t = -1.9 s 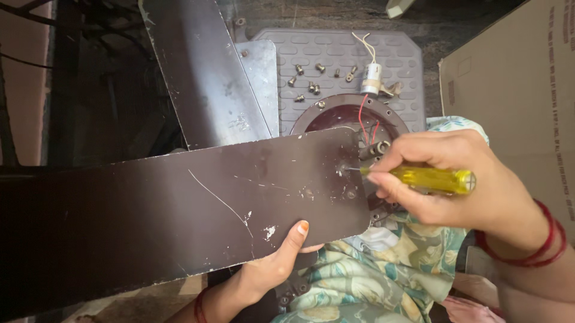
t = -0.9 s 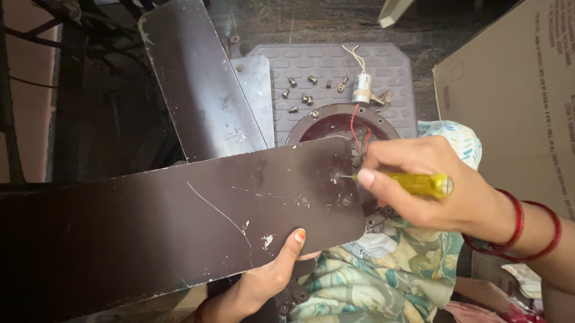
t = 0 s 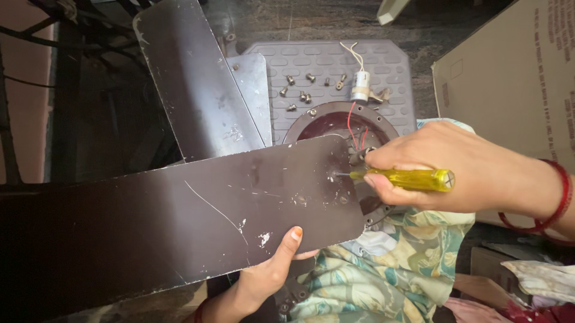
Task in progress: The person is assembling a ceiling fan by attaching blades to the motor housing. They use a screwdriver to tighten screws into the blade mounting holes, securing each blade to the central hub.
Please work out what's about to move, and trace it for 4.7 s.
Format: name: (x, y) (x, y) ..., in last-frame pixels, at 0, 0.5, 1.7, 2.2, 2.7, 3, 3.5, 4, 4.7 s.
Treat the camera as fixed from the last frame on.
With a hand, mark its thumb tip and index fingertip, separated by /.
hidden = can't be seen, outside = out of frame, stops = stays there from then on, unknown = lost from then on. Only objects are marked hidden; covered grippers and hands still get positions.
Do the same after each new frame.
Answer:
yellow-handled screwdriver: (402, 179) (396, 164) (391, 192) (345, 241) (352, 242) (348, 243) (399, 238) (438, 233) (414, 212)
dark brown fan blade with a long scratch: (166, 231) (167, 231) (168, 228) (166, 228) (172, 233) (178, 231) stops
left hand: (297, 231)/(304, 217) (306, 237)/(304, 226) (301, 225)/(300, 217) (305, 229)/(303, 221) (310, 307)/(311, 264) (295, 263)/(304, 153) (276, 260)/(323, 170) (274, 262)/(322, 173) (274, 254)/(322, 166)
right hand: (369, 188)/(397, 178) (359, 168)/(388, 178) (367, 193)/(379, 175) (338, 253)/(342, 244) (338, 243)/(348, 247) (336, 242)/(346, 248) (366, 249)/(388, 245) (418, 223)/(441, 216) (390, 204)/(395, 193)

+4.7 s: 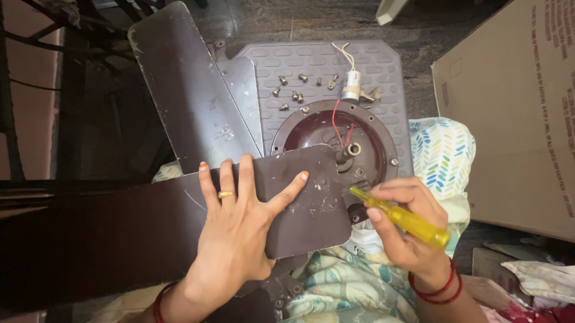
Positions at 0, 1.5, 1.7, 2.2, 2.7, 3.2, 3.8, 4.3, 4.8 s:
yellow-handled screwdriver: (398, 215) (408, 221) (418, 212) (427, 210) (407, 197) (438, 195) (437, 214) (433, 205) (433, 194)
dark brown fan blade with a long scratch: (158, 234) (191, 230) (201, 228) (206, 222) (206, 221) (207, 218) (217, 218) stops
left hand: (261, 258)/(307, 169) (296, 277)/(344, 187) (302, 269)/(355, 182) (303, 269)/(354, 181) (307, 266)/(353, 177) (309, 260)/(354, 172) (308, 261)/(356, 174) (307, 261)/(355, 174) (308, 261)/(359, 172)
right hand: (375, 207)/(380, 196) (391, 210)/(397, 201) (399, 202)/(407, 191) (407, 200)/(414, 188) (389, 186)/(395, 177) (419, 186)/(426, 174) (416, 207)/(420, 199) (408, 200)/(415, 193) (405, 195)/(410, 184)

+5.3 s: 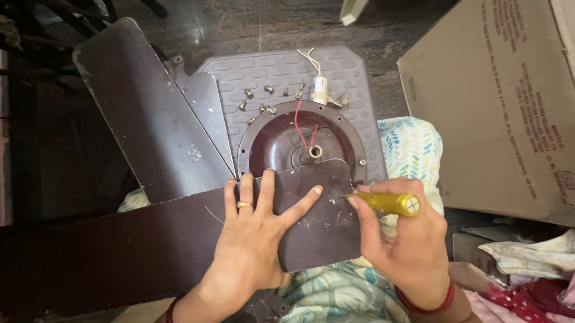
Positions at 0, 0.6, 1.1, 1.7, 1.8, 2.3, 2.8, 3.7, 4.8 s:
yellow-handled screwdriver: (383, 201) (388, 201) (377, 203) (368, 200) (364, 201) (376, 197) (378, 204) (379, 210) (386, 209)
right hand: (359, 200)/(376, 188) (363, 199)/(408, 188) (358, 199)/(397, 189) (351, 205)/(383, 189) (348, 209)/(372, 195) (355, 207)/(392, 183) (359, 203)/(396, 178) (363, 204)/(395, 186) (367, 206)/(419, 189)

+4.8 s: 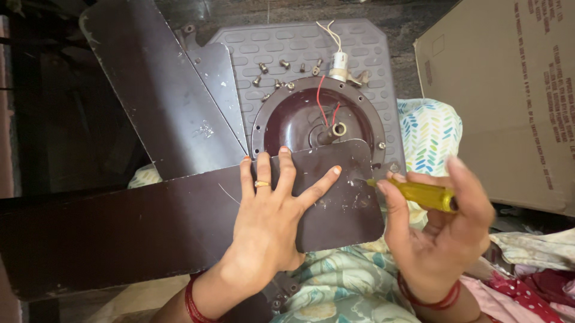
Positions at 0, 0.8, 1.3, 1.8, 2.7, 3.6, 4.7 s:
yellow-handled screwdriver: (411, 191) (421, 192) (413, 188) (422, 174) (407, 187) (406, 198) (411, 189)
right hand: (389, 188)/(451, 170) (405, 185)/(466, 195) (396, 181)/(453, 185) (410, 178)/(455, 142) (400, 197)/(457, 184) (400, 205)/(452, 193) (393, 189)/(459, 189)

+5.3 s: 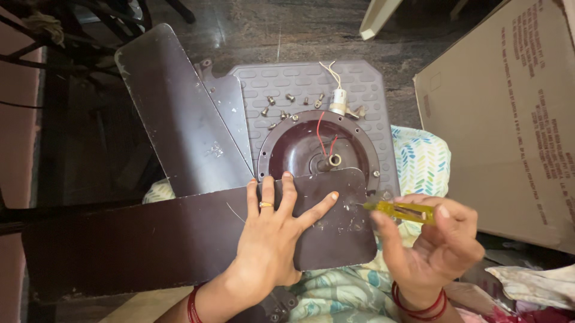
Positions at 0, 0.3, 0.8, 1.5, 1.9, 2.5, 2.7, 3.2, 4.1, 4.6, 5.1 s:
right hand: (384, 213)/(442, 213) (389, 217)/(433, 209) (389, 207)/(432, 209) (385, 217)/(431, 208) (388, 212)/(434, 203) (382, 207)/(433, 201) (390, 208)/(425, 190) (384, 212)/(438, 211) (368, 215)/(425, 211) (384, 221)/(411, 214) (372, 206)/(438, 214)

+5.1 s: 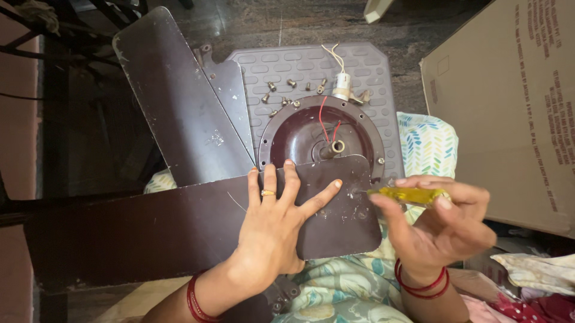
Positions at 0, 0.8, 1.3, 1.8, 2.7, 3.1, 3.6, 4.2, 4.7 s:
yellow-handled screwdriver: (406, 195) (406, 203) (401, 206) (404, 200) (408, 199) (411, 202) (410, 203) (411, 204) (406, 200)
right hand: (378, 194)/(449, 202) (390, 205)/(448, 208) (399, 211)/(438, 208) (397, 202)/(447, 200) (407, 198)/(454, 202) (420, 205)/(467, 205) (410, 199)/(461, 202) (402, 201)/(464, 207) (410, 208)/(449, 196)

